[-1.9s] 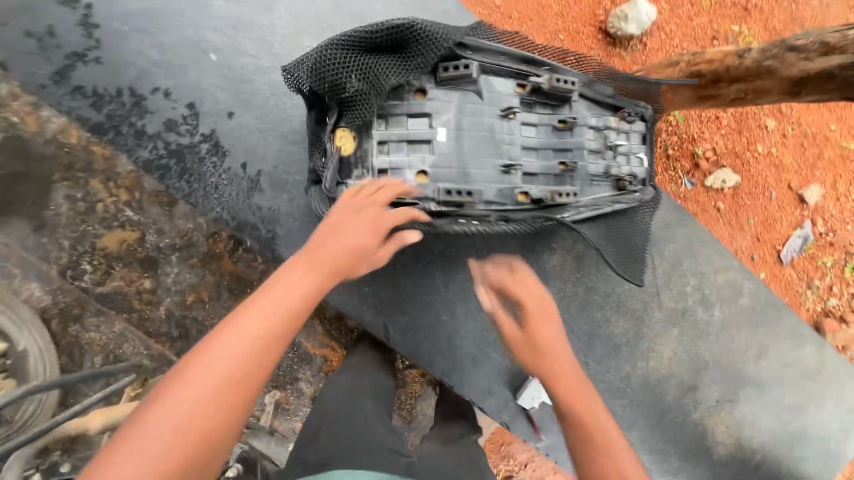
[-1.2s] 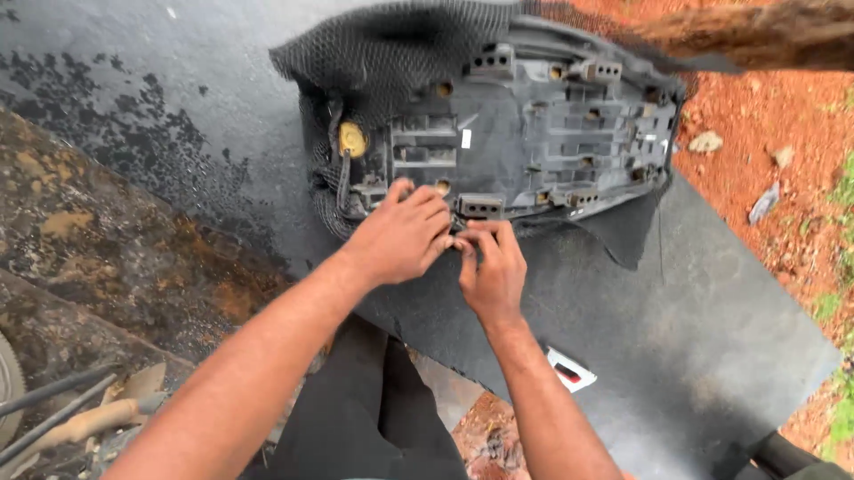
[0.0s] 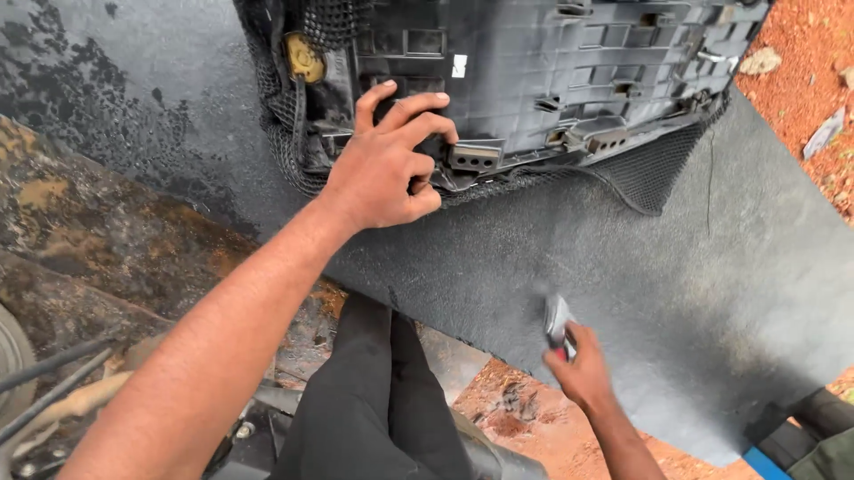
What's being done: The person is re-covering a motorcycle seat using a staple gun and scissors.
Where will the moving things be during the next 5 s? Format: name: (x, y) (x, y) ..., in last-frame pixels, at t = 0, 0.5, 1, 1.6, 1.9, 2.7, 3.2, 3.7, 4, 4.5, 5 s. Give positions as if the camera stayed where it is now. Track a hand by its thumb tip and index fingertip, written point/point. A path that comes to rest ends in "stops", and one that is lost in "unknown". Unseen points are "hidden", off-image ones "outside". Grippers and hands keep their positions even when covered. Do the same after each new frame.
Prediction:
black motorcycle seat with mesh cover: (496, 67) (486, 46) (522, 45) (528, 58) (529, 47) (507, 48) (624, 50) (686, 97) (744, 91) (724, 98) (642, 125)
silver staple gun with red handle: (559, 328) (466, 256) (461, 260) (444, 231) (446, 236) (505, 324) stops
left hand: (423, 184)/(402, 199) (417, 187)/(404, 189) (459, 122)/(482, 68) (452, 152)/(476, 128) (453, 145)/(483, 125) (427, 129)/(449, 74) (520, 205)/(526, 105) (520, 204)/(528, 113) (704, 190)/(697, 149) (685, 184)/(685, 134) (665, 196)/(649, 173)
right hand: (547, 350)/(569, 319) (455, 247)/(440, 248) (452, 249)/(440, 237) (432, 221)/(444, 232) (433, 218)/(444, 227) (499, 330)/(528, 307) (597, 201)/(637, 167) (680, 198)/(687, 176) (706, 179)/(696, 155) (675, 213)/(705, 185) (615, 230)/(625, 218)

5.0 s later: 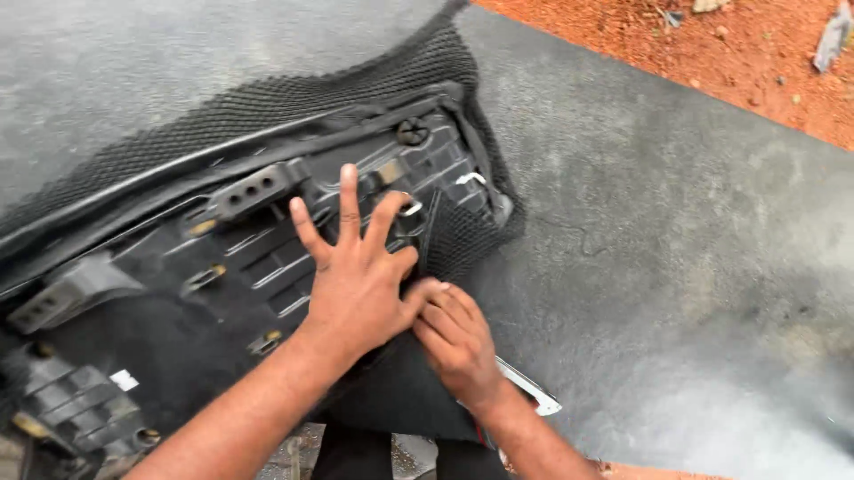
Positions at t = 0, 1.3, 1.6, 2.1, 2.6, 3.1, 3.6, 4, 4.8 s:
black motorcycle seat with mesh cover: (220, 293) (177, 319) (193, 319) (184, 329) (177, 335) (191, 328) (188, 328) (207, 333) (246, 326)
silver staple gun with red handle: (523, 391) (408, 351) (401, 358) (495, 393) (360, 450) (360, 450) (315, 456) (266, 422) (278, 434)
left hand: (430, 283)/(399, 264) (379, 285)/(371, 287) (376, 288)/(367, 293) (366, 295)/(356, 300) (321, 425)/(287, 340) (306, 375)/(296, 335) (300, 358)/(299, 321) (300, 362)/(311, 307) (303, 354)/(336, 303)
right hand: (416, 330)/(410, 318) (414, 379)/(432, 351) (389, 357)/(412, 353) (474, 431)/(499, 375) (345, 382)/(335, 371) (429, 422)/(450, 385) (415, 432)/(410, 404) (349, 373)/(365, 373) (350, 389)/(373, 381)

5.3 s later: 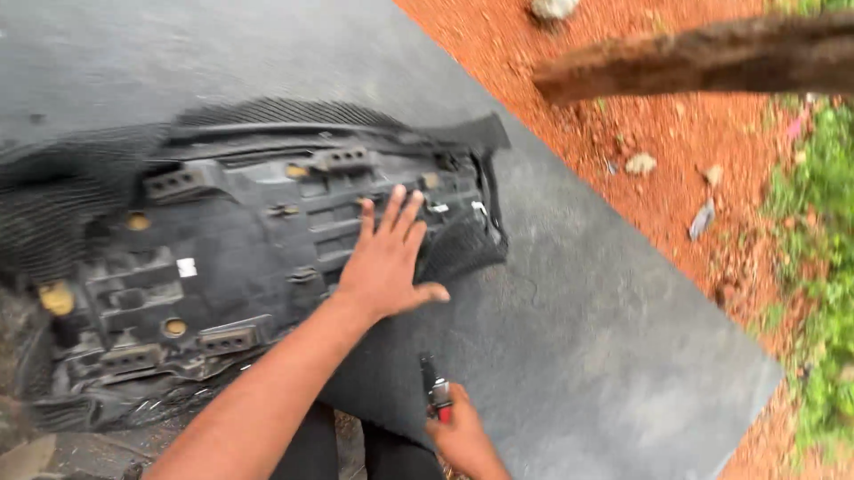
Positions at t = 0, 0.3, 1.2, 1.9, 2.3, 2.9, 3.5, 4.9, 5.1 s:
black motorcycle seat with mesh cover: (267, 247) (297, 254) (305, 258) (302, 251) (308, 258) (285, 268) (297, 267) (291, 246) (291, 266)
silver staple gun with red handle: (436, 392) (472, 307) (450, 298) (458, 284) (439, 294) (484, 415) (520, 288) (426, 249) (455, 281)
left hand: (435, 289)/(417, 227) (430, 271)/(425, 261) (413, 257)/(426, 238) (413, 251)/(427, 238) (431, 260)/(435, 224) (475, 278)/(480, 235) (467, 228)/(461, 212) (488, 193)/(494, 163) (504, 217)/(491, 191)
right hand: (432, 420)/(438, 388) (462, 333)/(465, 324) (432, 313)/(448, 323) (446, 297)/(459, 311) (428, 314)/(447, 309) (471, 439)/(476, 413) (516, 321)/(514, 310) (449, 268)/(457, 264) (456, 305)/(469, 283)

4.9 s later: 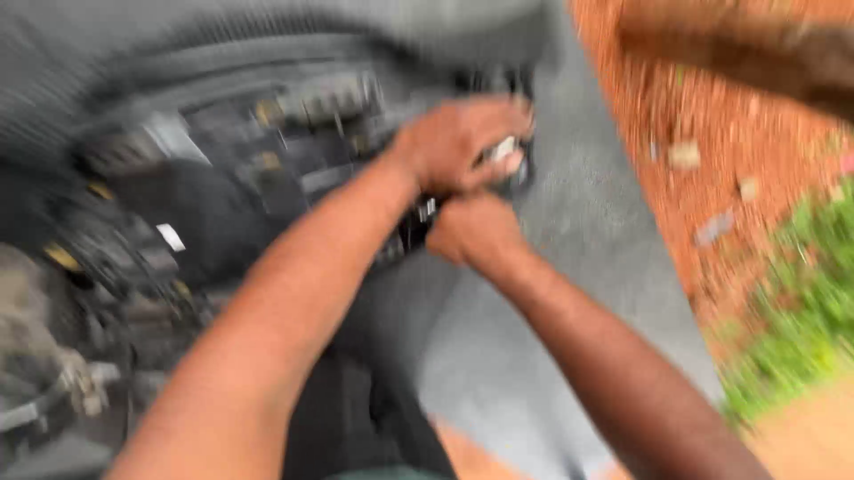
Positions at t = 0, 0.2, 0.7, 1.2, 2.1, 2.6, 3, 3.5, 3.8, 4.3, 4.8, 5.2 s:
black motorcycle seat with mesh cover: (274, 187) (270, 210) (294, 194) (375, 172) (348, 208) (369, 203) (376, 209) (324, 210) (312, 214) (332, 207) (292, 215) (293, 233)
silver staple gun with red handle: (427, 216) (452, 258) (512, 326) (540, 314) (540, 314) (540, 314) (556, 298) (580, 253) (549, 244) (537, 243) (509, 264) (507, 290)
left hand: (509, 164)/(523, 130) (522, 195)/(513, 162) (517, 216)/(510, 193) (537, 212)/(526, 198) (515, 267)/(518, 246) (514, 259)/(513, 243) (518, 253)/(512, 251) (514, 243)/(509, 236) (517, 234)/(506, 236) (509, 204)/(508, 190) (505, 193)/(515, 174) (488, 175)/(507, 141)
right hand: (450, 242)/(459, 238) (450, 283)/(468, 261) (471, 354)/(510, 326) (554, 198)/(545, 176) (537, 227)/(541, 219) (470, 339)/(514, 319) (527, 331)/(538, 300) (548, 280)/(551, 276) (527, 274)/(531, 267) (515, 256)/(525, 258) (493, 282)/(501, 285) (492, 295)/(493, 286)

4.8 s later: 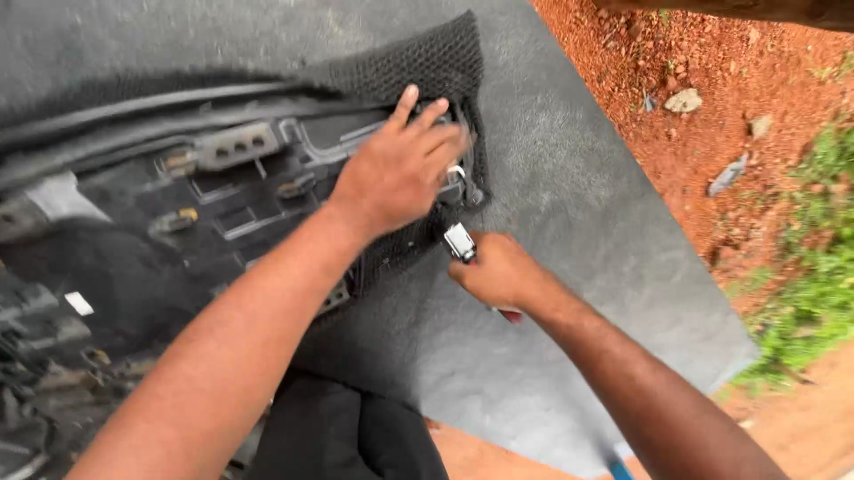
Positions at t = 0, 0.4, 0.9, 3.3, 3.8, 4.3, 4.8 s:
black motorcycle seat with mesh cover: (194, 233) (203, 254) (197, 239) (231, 286) (234, 235) (108, 118) (256, 158)
silver staple gun with red handle: (467, 253) (470, 283) (441, 246) hidden hidden (464, 339) (464, 339)
left hand: (451, 172)/(460, 147) (428, 153)/(444, 109) (447, 157)/(455, 116) unknown
right hand: (458, 274)/(469, 276) (459, 289)/(463, 277) (423, 264)/(446, 266) (490, 305)/(485, 305) (519, 333)/(509, 328) (454, 295)/(442, 286) (459, 293)/(461, 278)

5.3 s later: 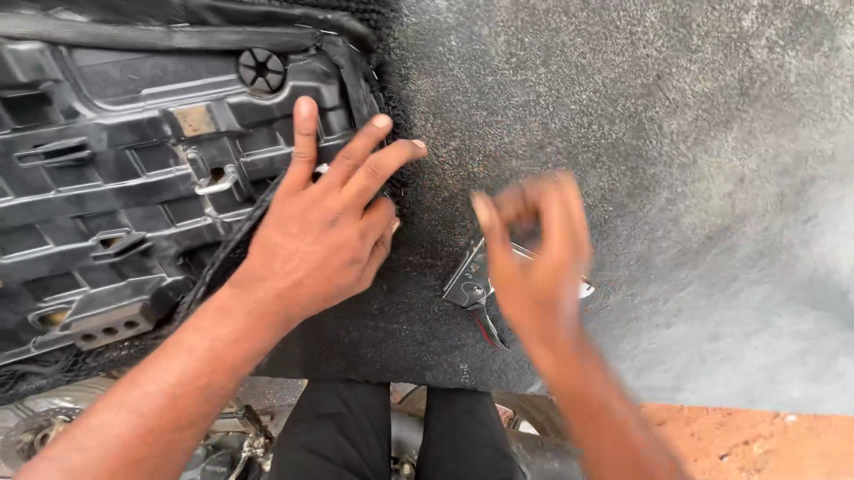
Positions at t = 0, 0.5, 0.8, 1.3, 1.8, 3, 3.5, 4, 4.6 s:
black motorcycle seat with mesh cover: (67, 207) (63, 218) (66, 213) (94, 217) (84, 172) outside outside outside outside
silver staple gun with red handle: (494, 280) (519, 277) (475, 262) (475, 250) (493, 244) (548, 303) (560, 311) (587, 294) (587, 294)
left hand: (393, 222)/(374, 213) (393, 218)/(375, 211) (395, 224)/(373, 222) (363, 178)/(364, 137) (344, 59)/outside outside outside/(128, 475) outside outside
right hand: (468, 212)/(506, 209) (492, 330)/(513, 249) (481, 301)/(460, 237) (479, 276)/(499, 254) (480, 274)/(507, 257) (526, 343)/(555, 302) (546, 346)/(574, 306) (313, 314)/(349, 285) (294, 225)/(298, 174)

